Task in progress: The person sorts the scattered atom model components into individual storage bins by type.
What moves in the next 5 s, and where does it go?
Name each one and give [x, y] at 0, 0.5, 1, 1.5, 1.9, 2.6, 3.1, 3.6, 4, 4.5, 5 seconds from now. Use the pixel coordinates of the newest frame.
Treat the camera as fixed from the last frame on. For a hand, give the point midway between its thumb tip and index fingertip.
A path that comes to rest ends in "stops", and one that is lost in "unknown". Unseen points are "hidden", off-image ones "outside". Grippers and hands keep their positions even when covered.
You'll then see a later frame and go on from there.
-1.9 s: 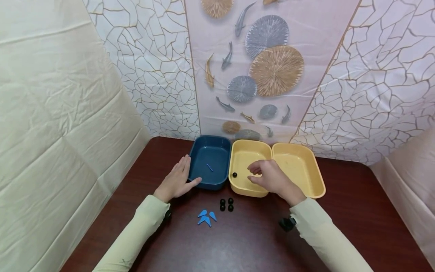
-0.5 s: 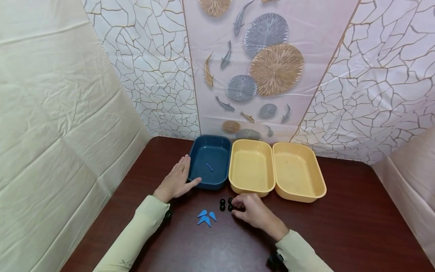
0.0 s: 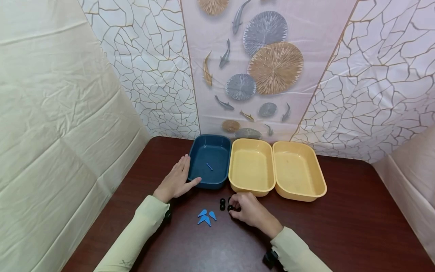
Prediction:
black atom ball: [230, 208] [231, 205] [237, 193] [244, 176] [245, 170] [243, 175] [234, 176] stops
right hand: [234, 208] [235, 206] [242, 194] [250, 178] [251, 171] [249, 175] [251, 171] [250, 174] [246, 186] [241, 199] [237, 204]

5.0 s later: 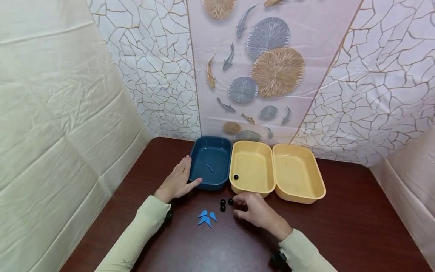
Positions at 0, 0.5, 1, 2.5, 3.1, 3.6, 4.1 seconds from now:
black atom ball: [230, 202] [230, 202] [231, 203] [244, 184] [247, 174] [247, 172] [245, 177]
right hand: [238, 205] [237, 203] [235, 203] [247, 186] [250, 175] stops

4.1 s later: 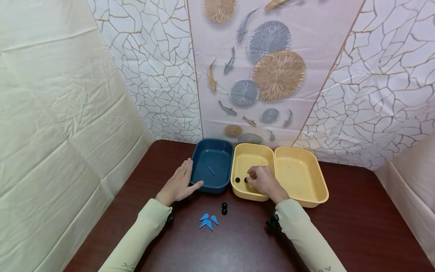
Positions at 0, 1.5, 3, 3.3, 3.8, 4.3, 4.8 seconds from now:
black atom ball: [247, 180] [237, 176] stops
black atom ball: [224, 212] [224, 212] [224, 212] [223, 213] [226, 210] [232, 193] [239, 176]
right hand: [251, 176] [245, 192] [228, 212] [227, 214] [229, 210] [235, 194] [242, 178]

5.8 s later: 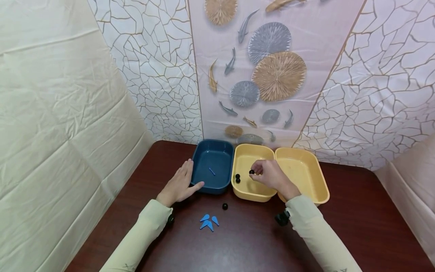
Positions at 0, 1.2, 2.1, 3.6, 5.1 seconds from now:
black atom ball: [251, 172] [242, 178] stops
black atom ball: [225, 206] [225, 206] [225, 206] [226, 206] [232, 193]
right hand: [255, 173] [257, 174] [245, 189] [229, 206] [236, 193]

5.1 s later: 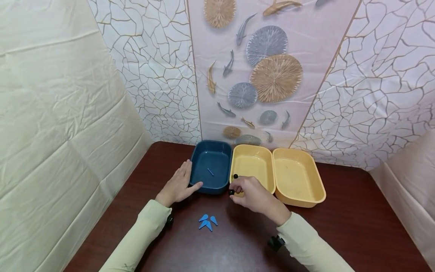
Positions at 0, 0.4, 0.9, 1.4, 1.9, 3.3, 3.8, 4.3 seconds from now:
black atom ball: [231, 192] [239, 180] [246, 174] [250, 175] [239, 186] stops
right hand: [234, 193] [241, 182] [248, 175] [251, 176] [251, 175] [229, 200] [223, 213] [220, 221]

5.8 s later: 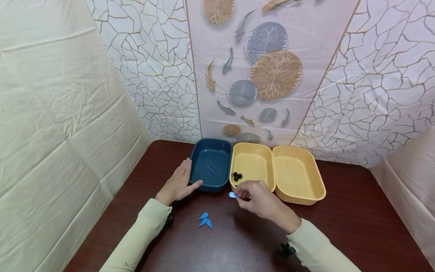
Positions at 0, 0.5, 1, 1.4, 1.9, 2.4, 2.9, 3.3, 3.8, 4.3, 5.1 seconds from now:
blue teardrop-shaped orbital piece: [233, 195] [258, 178] [283, 173] [292, 173] [292, 173] [292, 180] stops
right hand: [240, 198] [265, 182] [289, 176] [298, 175] [297, 175] [296, 177] [288, 169] [271, 172] [244, 193] [226, 211] [217, 228]

